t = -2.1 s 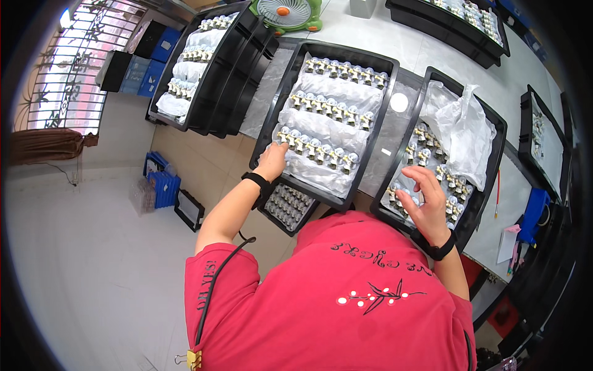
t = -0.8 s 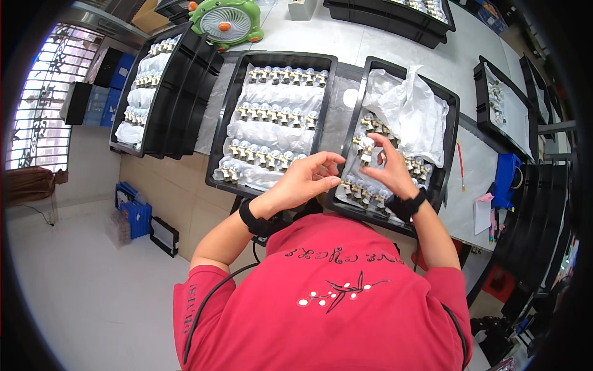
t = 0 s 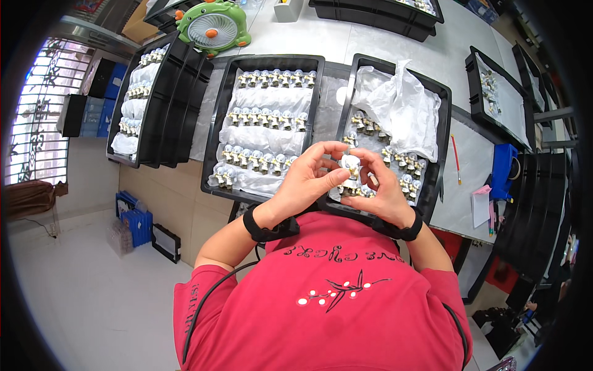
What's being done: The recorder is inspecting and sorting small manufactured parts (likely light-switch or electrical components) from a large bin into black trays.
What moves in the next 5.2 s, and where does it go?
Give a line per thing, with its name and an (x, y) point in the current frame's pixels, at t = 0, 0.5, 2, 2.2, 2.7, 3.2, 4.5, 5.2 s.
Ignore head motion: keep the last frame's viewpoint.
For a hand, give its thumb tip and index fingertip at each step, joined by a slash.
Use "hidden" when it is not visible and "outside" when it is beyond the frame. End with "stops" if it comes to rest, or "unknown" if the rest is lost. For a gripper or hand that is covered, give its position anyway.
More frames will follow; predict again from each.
small white and gold figurine: (351, 172) (345, 171) (340, 175) (340, 176) (338, 173) (323, 168) (231, 175) (235, 181)
left hand: (344, 175)/(344, 148) (332, 165)/(337, 150) (341, 191)/(339, 158) (342, 190)/(339, 159) (326, 166)/(346, 159) (314, 161)/(332, 151) (250, 177)/(246, 161) (335, 171)/(340, 158)
right hand: (345, 204)/(352, 154) (342, 205)/(347, 152) (342, 202)/(350, 157) (342, 202)/(350, 157) (332, 199)/(345, 155) (345, 192)/(352, 161) (350, 188)/(354, 151) (341, 201)/(345, 154)

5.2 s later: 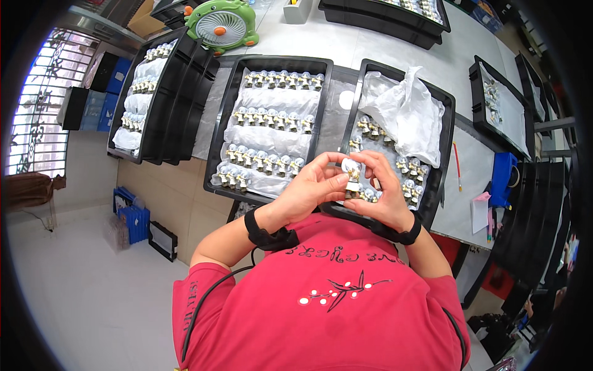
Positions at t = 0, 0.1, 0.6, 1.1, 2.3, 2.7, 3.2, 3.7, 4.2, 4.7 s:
small white and gold figurine: (352, 176) (354, 176) (354, 179) (344, 182) (242, 182) (249, 181) (251, 182) stops
small white and gold figurine: (402, 165) (402, 165) (402, 165) (402, 165) hidden (404, 163) (395, 165) (360, 164) (352, 174) (351, 169)
left hand: (345, 175)/(349, 161) (342, 170)/(347, 160) (345, 177)/(349, 165) (333, 165)/(357, 163) (258, 183)/(256, 173) (258, 183)/(256, 174) (279, 180)/(277, 163) (357, 167)/(362, 150) (346, 167)/(352, 146) (353, 186)/(352, 145)
right hand: (348, 204)/(354, 158) (350, 204)/(357, 157) (349, 204)/(364, 153) (330, 209)/(350, 151) (374, 176)/(376, 163) (403, 168)/(410, 151) (396, 174)/(398, 153) (361, 184)/(360, 149) (352, 200)/(354, 151) (349, 195)/(355, 151)

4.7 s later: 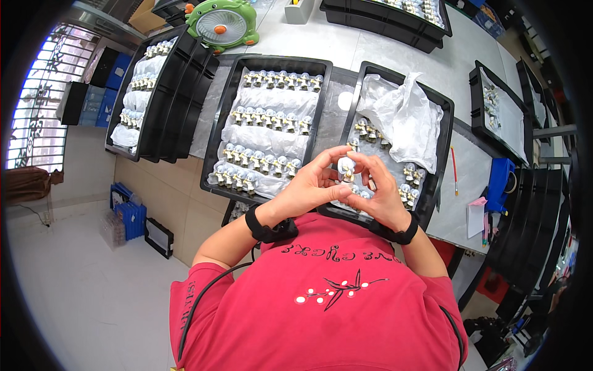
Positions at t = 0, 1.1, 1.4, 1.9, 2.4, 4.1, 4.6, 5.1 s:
small white and gold figurine: (347, 173) (343, 174) (343, 174) (343, 172) (342, 174) (333, 175) (264, 170) (255, 186)
left hand: (348, 189)/(348, 148) (350, 196)/(348, 149) (350, 195)/(346, 149) (348, 188)/(344, 148) (343, 186)/(344, 150) (322, 159)/(346, 154) (269, 175)/(265, 162) (263, 186)/(264, 175)
right hand: (344, 197)/(350, 155) (342, 198)/(348, 158) (340, 198)/(347, 158) (342, 196)/(347, 158) (342, 196)/(348, 158) (328, 198)/(341, 152) (358, 180)/(362, 158) (373, 183)/(375, 174)

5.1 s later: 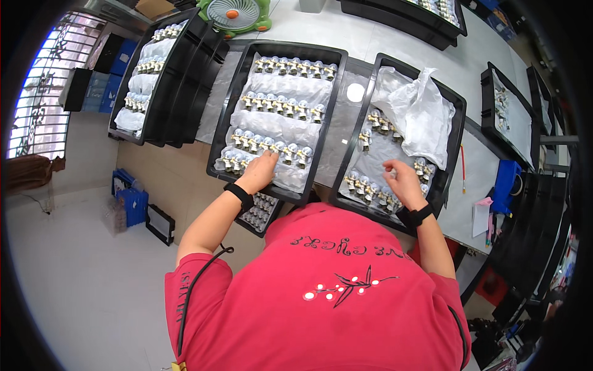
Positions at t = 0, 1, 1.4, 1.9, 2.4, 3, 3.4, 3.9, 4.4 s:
small white and gold figurine: hidden (367, 184) (373, 182) (374, 185) (373, 189) (375, 191) (372, 184) (376, 180) (298, 149)
left hand: (271, 173)/(273, 162) (356, 185)/(363, 162) (366, 189)/(371, 155) (367, 196)/(369, 155) (370, 189)/(369, 155) (360, 183)/(366, 156) (359, 169)/(369, 158) (356, 161)/(376, 153) (299, 154)/(298, 136)
right hand: (384, 175)/(386, 166) (370, 187)/(368, 174) (367, 210)/(366, 162) (359, 210)/(365, 161) (356, 210)/(364, 163) (358, 204)/(372, 163) (355, 196)/(377, 158) (355, 198)/(380, 155) (365, 180)/(373, 161)

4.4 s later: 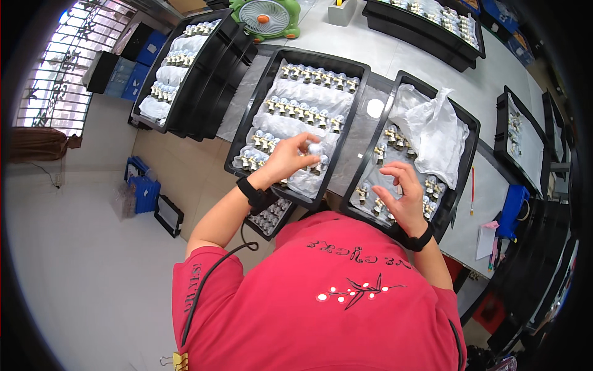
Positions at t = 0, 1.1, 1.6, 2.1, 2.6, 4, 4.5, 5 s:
small white and gold figurine: (315, 154) hidden (293, 180) stops
small white and gold figurine: hidden (379, 203) (383, 192) (382, 184) (381, 185) (375, 180) (343, 151) (301, 183)
left hand: (316, 160)/(316, 143) (318, 180)/(320, 164) (372, 190)/(384, 171) (378, 186)/(383, 161) (377, 193)/(385, 162) (366, 167)/(384, 164) (346, 155)/(352, 133) (311, 189)/(314, 173)
right hand: (376, 190)/(385, 172) (378, 210)/(384, 196) (385, 202)/(381, 179) (372, 218)/(381, 163) (369, 213)/(383, 164) (360, 206)/(386, 163) (368, 200)/(384, 168) (380, 186)/(388, 167)

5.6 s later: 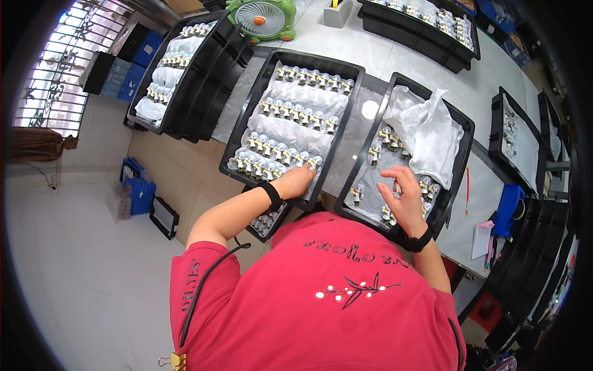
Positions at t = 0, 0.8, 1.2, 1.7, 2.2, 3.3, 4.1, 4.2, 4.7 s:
small white and gold figurine: (387, 214) (387, 213) (387, 199) (401, 202) (409, 207) (408, 207) (408, 207) (404, 207) (331, 148)
left hand: (304, 190)/(308, 177) (314, 184)/(316, 171) (356, 196)/(357, 177) (396, 207)/(400, 186) (407, 215)/(409, 185) (410, 226)/(412, 177) (403, 205)/(413, 192) (400, 205)/(410, 191) (331, 156)/(328, 140)
right hand: (382, 186)/(386, 175) (389, 214)/(394, 198) (382, 207)/(389, 191) (392, 222)/(400, 186) (392, 230)/(410, 186) (395, 225)/(411, 191) (389, 230)/(413, 190) (387, 228)/(409, 191) (382, 211)/(396, 182)

